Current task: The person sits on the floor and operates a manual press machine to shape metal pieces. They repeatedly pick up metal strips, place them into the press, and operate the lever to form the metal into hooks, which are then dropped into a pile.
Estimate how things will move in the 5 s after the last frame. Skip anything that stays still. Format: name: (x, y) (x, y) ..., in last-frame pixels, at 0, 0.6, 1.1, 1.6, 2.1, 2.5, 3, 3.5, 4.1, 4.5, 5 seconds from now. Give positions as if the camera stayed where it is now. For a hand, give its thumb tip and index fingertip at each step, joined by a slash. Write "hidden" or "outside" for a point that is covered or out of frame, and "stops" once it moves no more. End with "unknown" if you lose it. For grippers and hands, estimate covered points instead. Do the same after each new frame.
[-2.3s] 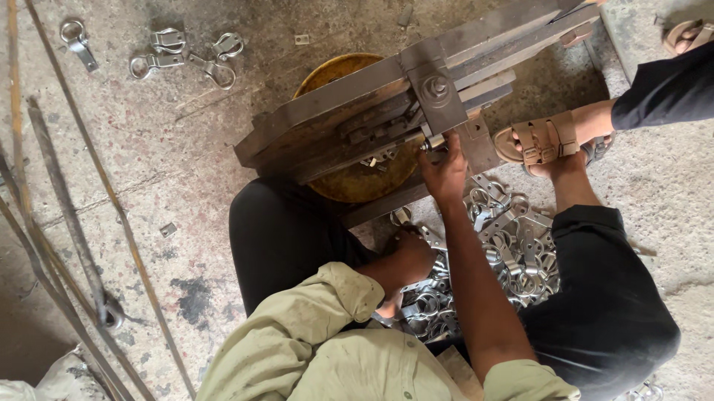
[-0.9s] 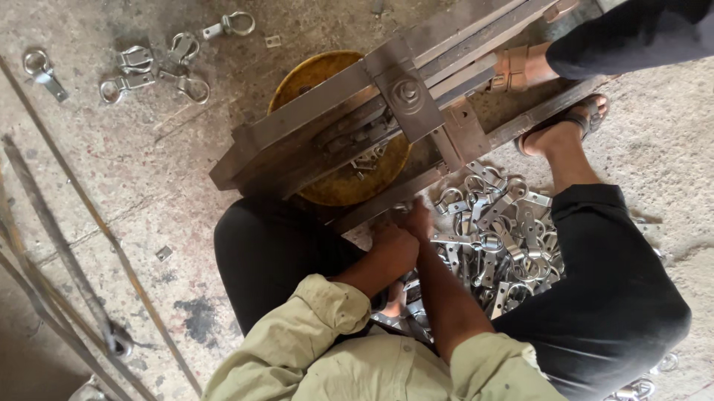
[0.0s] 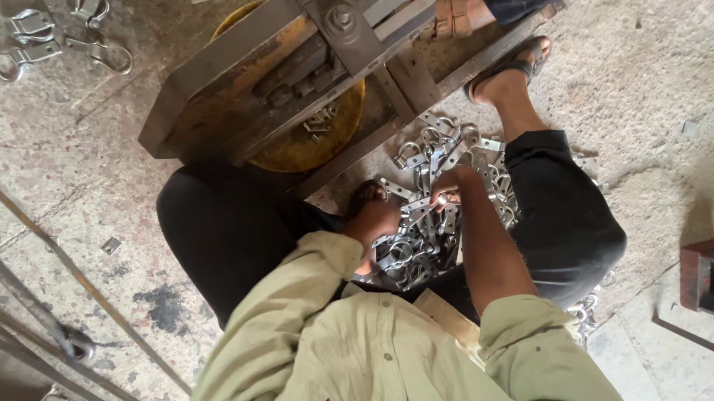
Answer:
silver ring clamp with flat tab: hidden hidden hidden hidden hidden hidden hidden hidden hidden (426, 170) (410, 170)
silver ring clamp with flat tab: hidden (402, 190) (409, 161) (409, 148) (410, 160) (408, 159) (386, 160) (368, 168) (362, 172) (357, 172) (373, 150)
left hand: (392, 228)/(392, 224) (407, 217)/(405, 213) (401, 166)/(398, 157) (415, 161)/(404, 151) (416, 182)/(402, 173) (410, 174)/(400, 165) (391, 163)/(393, 161) (374, 179)/(375, 168) (374, 163)/(366, 155) (393, 155)/(391, 153) (405, 174)/(392, 174)
right hand: (432, 204)/(438, 205) (440, 188)/(431, 172) (425, 184)/(433, 169) (449, 140)/(453, 140) (423, 145)/(438, 134) (423, 149)/(440, 135) (415, 174)/(418, 169) (382, 210)/(383, 195) (370, 198)/(374, 192) (428, 156)/(424, 160) (414, 148)/(405, 154)

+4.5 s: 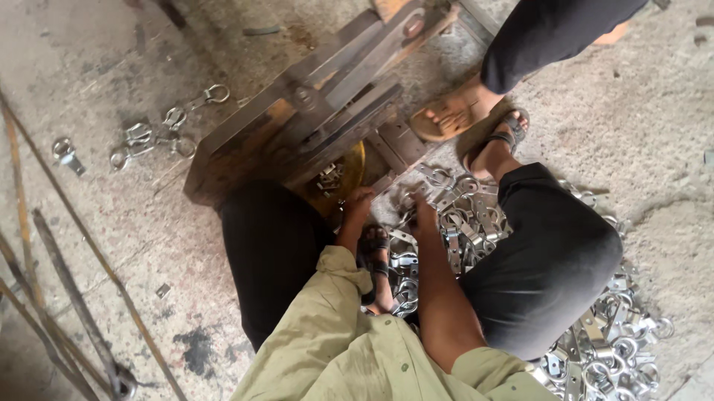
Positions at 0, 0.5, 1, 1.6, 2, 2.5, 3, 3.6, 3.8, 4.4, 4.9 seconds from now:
silver ring clamp with flat tab: (408, 203) (396, 202) (386, 123) (364, 129) (354, 137) (356, 141) (354, 141) (374, 122) (381, 111) (356, 135) (355, 141)
silver ring clamp with flat tab: (346, 203) (360, 186) (356, 194) (359, 204) (351, 201) (357, 208) (365, 217) (360, 214) (359, 210) (351, 194) (342, 179)
left hand: (375, 188)/(375, 187) (387, 204)/(378, 206) (369, 193)/(365, 200) (374, 203)/(355, 194) (369, 203)/(354, 195) (370, 207)/(364, 203) (368, 206)/(368, 207) (365, 203)/(364, 204) (365, 202)/(363, 202) (370, 201)/(369, 203) (361, 174)/(357, 178)
right hand: (409, 191)/(407, 195) (396, 184)/(390, 190) (384, 143)/(387, 139) (357, 141)/(366, 131) (351, 148)/(357, 137) (348, 149)/(362, 141) (350, 147)/(359, 139) (373, 147)/(379, 123) (377, 134)/(389, 113) (348, 144)/(359, 123) (352, 151)/(360, 130)

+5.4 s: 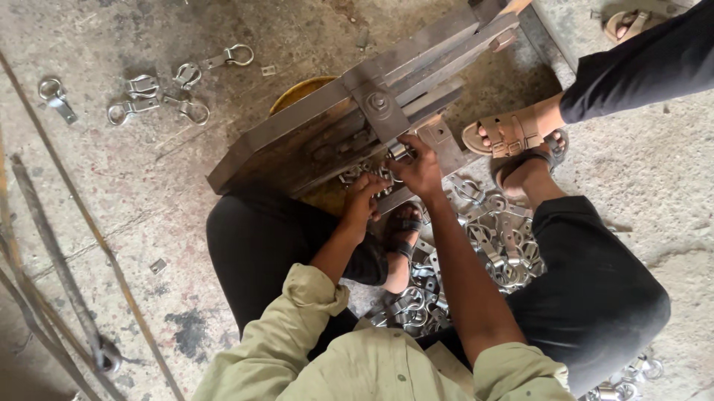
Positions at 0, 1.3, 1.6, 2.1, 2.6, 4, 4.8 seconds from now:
silver ring clamp with flat tab: (397, 153) (70, 66) stops
silver ring clamp with flat tab: hidden (447, 178) (413, 130) (391, 155) stops
silver ring clamp with flat tab: (379, 183) (391, 179) (363, 186) (376, 187) stops
right hand: (387, 163)/(400, 141) (452, 162)/(446, 167) (410, 143)/(418, 136) (383, 158)/(394, 135) (382, 159)/(392, 143) (386, 158)/(399, 136) (382, 160)/(394, 138)

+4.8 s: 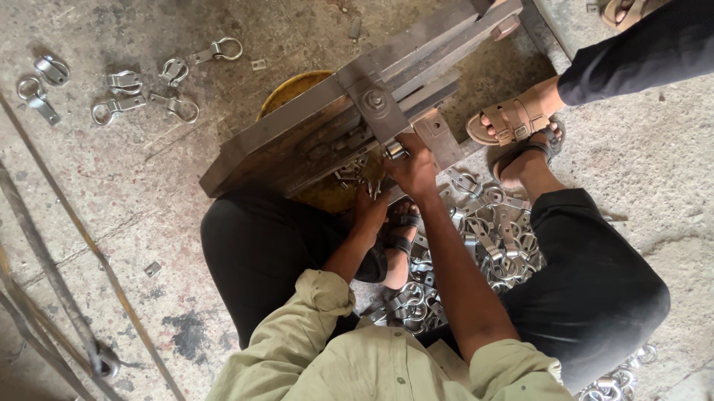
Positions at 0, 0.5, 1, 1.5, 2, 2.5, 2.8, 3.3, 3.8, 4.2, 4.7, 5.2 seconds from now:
silver ring clamp with flat tab: (394, 150) (416, 154) (286, 137) (126, 117) stops
silver ring clamp with flat tab: hidden hidden (401, 182) (457, 133) (403, 157) (396, 156) (408, 160) (439, 129) (411, 137) (396, 148) (398, 148) (459, 140)
silver ring clamp with flat tab: (373, 187) (375, 189) (390, 177) (387, 170) (391, 193) (382, 188) (381, 191) (384, 193) stops
left hand: (390, 190)/(377, 182) (388, 193)/(378, 185) (399, 187)/(403, 182) (392, 180)/(396, 182) (400, 200)/(391, 192) (400, 197)/(385, 184) (398, 198)/(385, 185) (401, 200)/(386, 189) stops
right hand: (383, 160)/(396, 136) (404, 153)/(423, 131) (440, 149)/(412, 173) (440, 159)/(461, 137) (397, 169)/(407, 130) (389, 172)/(398, 131) (400, 173)/(408, 141) (426, 151)/(444, 128) (399, 151)/(413, 119) (386, 162)/(394, 133) (386, 161)/(397, 132) (448, 141)/(456, 126)

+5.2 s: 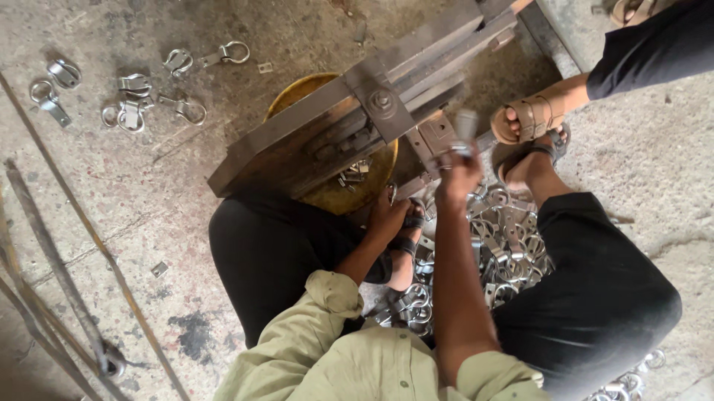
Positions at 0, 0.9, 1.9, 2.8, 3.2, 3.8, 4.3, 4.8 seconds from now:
silver ring clamp with flat tab: (463, 139) (143, 25) stops
silver ring clamp with flat tab: (392, 193) (435, 126) (403, 167) (435, 137) (408, 152) (402, 156) (406, 155) (528, 89)
left hand: (405, 199)/(394, 189) (418, 211)/(420, 204) (415, 223)/(415, 211) (416, 223)/(416, 214) (412, 225)/(412, 213) (414, 225)/(413, 209) (415, 227)/(411, 212) (417, 228)/(418, 209)
right hand: (452, 141)/(460, 126) (425, 149)/(435, 131) (390, 159)/(405, 144) (431, 145)/(441, 131) (400, 151)/(406, 137) (393, 153)/(400, 137) (400, 152)/(404, 139) (555, 142)/(554, 108)

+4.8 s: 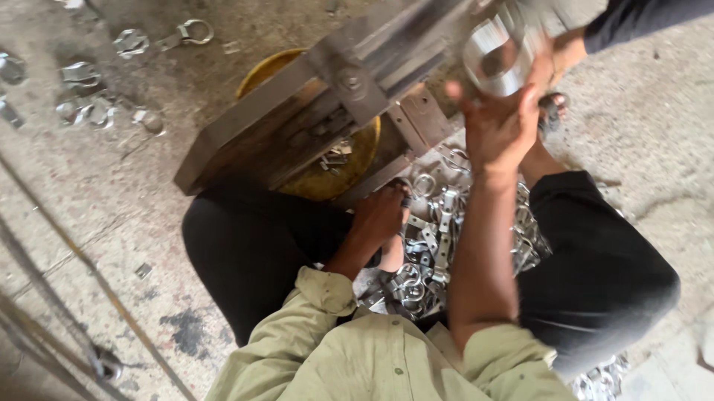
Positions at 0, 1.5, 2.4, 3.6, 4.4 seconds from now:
silver ring clamp with flat tab: hidden (435, 170) (441, 215) (424, 175) (426, 186)
silver ring clamp with flat tab: hidden (495, 128) (457, 150) (431, 148) (430, 184)
left hand: (401, 208)/(400, 188) (433, 183)/(435, 172) (447, 220)/(444, 218) (423, 164)/(428, 163) (422, 188)/(423, 174)
right hand: (529, 109)/(527, 72) (486, 138)/(501, 126) (438, 164)/(452, 158) (438, 180)/(436, 163) (472, 178)/(477, 178)

